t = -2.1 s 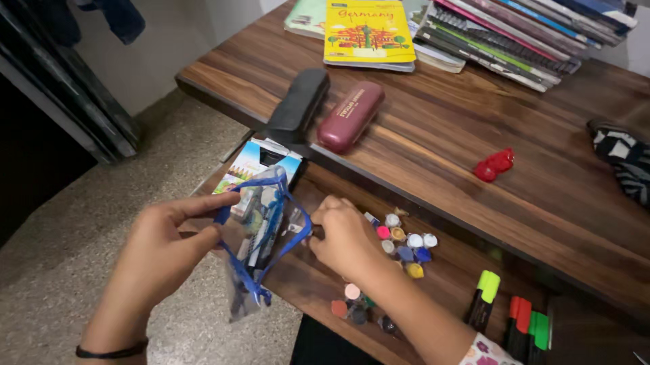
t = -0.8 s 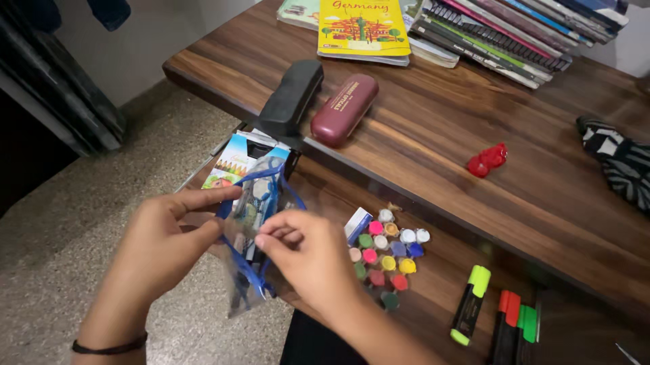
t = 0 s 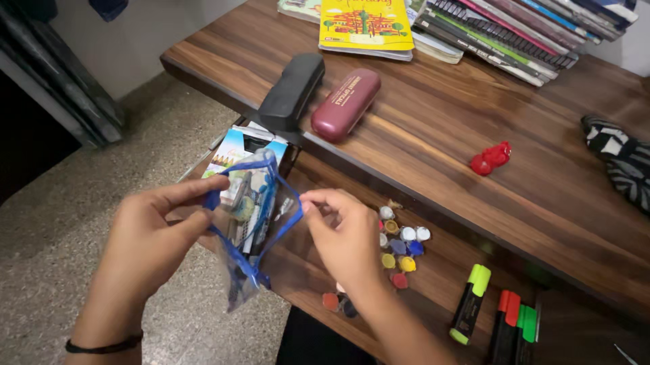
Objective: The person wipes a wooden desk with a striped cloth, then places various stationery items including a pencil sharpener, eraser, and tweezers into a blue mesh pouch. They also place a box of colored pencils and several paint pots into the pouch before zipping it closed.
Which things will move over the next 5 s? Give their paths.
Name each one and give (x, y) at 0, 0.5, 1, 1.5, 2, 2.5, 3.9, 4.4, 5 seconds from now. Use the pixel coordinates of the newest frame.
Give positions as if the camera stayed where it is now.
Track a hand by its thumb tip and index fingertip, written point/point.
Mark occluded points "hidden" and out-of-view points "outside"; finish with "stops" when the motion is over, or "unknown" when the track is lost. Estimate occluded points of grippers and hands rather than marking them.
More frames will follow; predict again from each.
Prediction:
clear pouch with blue zipper: (251, 225) (231, 210) (243, 217) (255, 225) (252, 227) (250, 229) (245, 229) (242, 230) (239, 232)
small metal pencil sharpener: (285, 206) (285, 206) (300, 212) (263, 213) hidden hidden hidden hidden hidden
left hand: (207, 216)/(221, 185) (189, 204)/(196, 171) (197, 216)/(213, 180) (215, 220)/(231, 188) (212, 222)/(229, 187) (204, 223)/(220, 194) (200, 230)/(217, 197) (204, 234)/(217, 198) (211, 232)/(216, 197)
right hand: (306, 206)/(305, 197) (308, 217)/(294, 201) (306, 220)/(305, 211) (277, 219)/(269, 207) (291, 206)/(271, 199) (305, 193)/(283, 180) (313, 223)/(283, 215) (261, 238)/(245, 228) (263, 228)/(253, 217)

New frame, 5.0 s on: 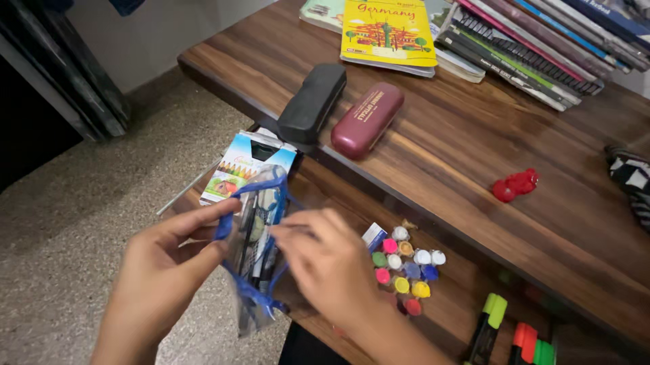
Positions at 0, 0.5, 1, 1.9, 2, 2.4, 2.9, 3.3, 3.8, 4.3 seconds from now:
clear pouch with blue zipper: (256, 246) (204, 252) (199, 255) (232, 256) (240, 258) (258, 230) (269, 242) (292, 241) (381, 266) (521, 354)
box of colored pencils: (247, 172) (247, 172) (252, 175) (271, 193) (260, 192) (265, 210) stops
thin metal tweezers: hidden hidden hidden hidden hidden hidden hidden (361, 219) (494, 276) hidden
left hand: (227, 246)/(234, 209) (161, 251)/(169, 215) (149, 250)/(161, 215) (185, 252)/(197, 217) (198, 249)/(208, 212) (220, 221)/(229, 184) (233, 230)/(249, 187) (258, 229)/(272, 184) (338, 250)/(365, 204) (488, 341)/(524, 298)
right hand: (282, 245)/(273, 233) (312, 234)/(303, 220) (278, 248)/(252, 206) (332, 202)/(305, 165) (330, 205)/(300, 161) (320, 196)/(310, 174) (339, 220)/(325, 198) (399, 244)/(382, 220) (551, 293)/(537, 277) outside/(531, 352)

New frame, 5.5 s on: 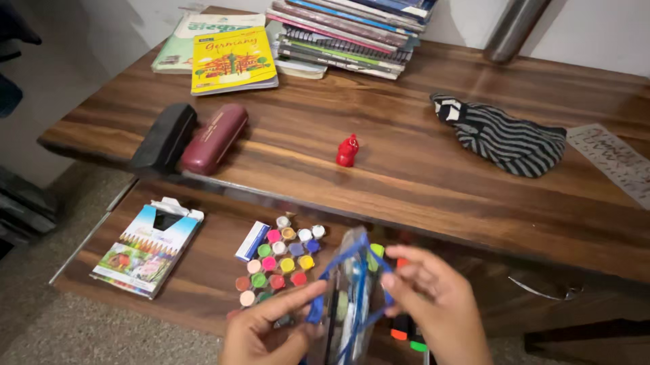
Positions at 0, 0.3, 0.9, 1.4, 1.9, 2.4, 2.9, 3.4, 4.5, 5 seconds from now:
clear pouch with blue zipper: (350, 299) (332, 288) (351, 293) (354, 308) (349, 321) (343, 327) (344, 311) (343, 292) (345, 290) (346, 322)
blue and white eraser: (252, 240) (252, 240) (252, 240) (252, 240) (252, 240) (249, 252) (288, 215) (356, 278) (337, 275) (337, 275)
left hand: (309, 326)/(320, 285) (324, 318)/(328, 278) (340, 320)/(338, 279) (329, 319)/(327, 275) (320, 327)/(322, 291) (313, 327)/(314, 284) (306, 325)/(312, 276) (318, 320)/(320, 274) (313, 320)/(317, 271) (315, 317)/(316, 279)
right hand: (389, 283)/(389, 256) (348, 261)/(348, 240) (368, 301)/(371, 250) (320, 223)/(307, 202) (259, 249)/(254, 249) (260, 246)/(262, 243) (298, 241)/(286, 202) (350, 296)/(363, 272) (373, 272)/(375, 247) (293, 247)/(278, 224)

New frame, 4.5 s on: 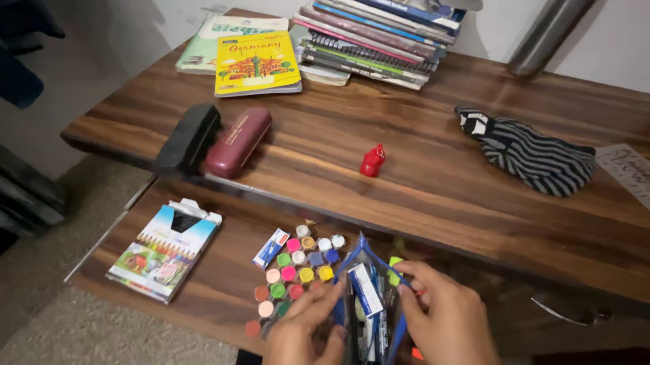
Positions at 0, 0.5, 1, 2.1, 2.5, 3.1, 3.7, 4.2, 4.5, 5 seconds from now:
clear pouch with blue zipper: (368, 302) (368, 336) (370, 317) (363, 322) (364, 315) (362, 308) (364, 310) (364, 312) (368, 312) (357, 299)
blue and white eraser with red mark: (270, 248) (270, 248) (270, 248) (254, 251) (295, 236) (369, 317) (374, 351) (374, 351) (374, 351) hidden
left hand: (334, 333)/(339, 281) (335, 329)/(337, 289) (335, 333)/(340, 287) (326, 333)/(331, 287) (327, 335)/(334, 280) (334, 329)/(337, 278) (334, 334)/(336, 281) (336, 335)/(336, 274) (340, 332)/(340, 274) (347, 322)/(349, 272)
right hand: (398, 286)/(400, 259) (323, 259)/(308, 234) (293, 259)/(278, 250) (275, 251)/(271, 246) (305, 250)/(297, 207) (375, 323)/(372, 286) (379, 305)/(382, 288) (397, 301)/(407, 261) (399, 320)/(399, 279) (359, 329)/(358, 287)

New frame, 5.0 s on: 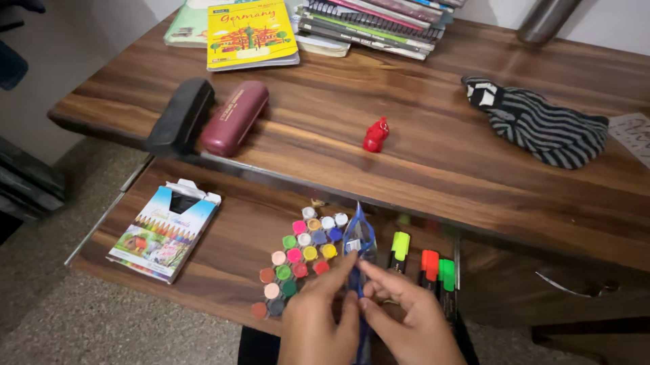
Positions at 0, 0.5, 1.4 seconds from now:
clear pouch with blue zipper: (360, 274) (356, 271) (427, 285)
left hand: (350, 297)/(351, 248) (363, 319)/(334, 235) (363, 320)/(382, 238)
right hand: (362, 304)/(360, 263) (374, 300)/(369, 268) (459, 283)/(434, 214)

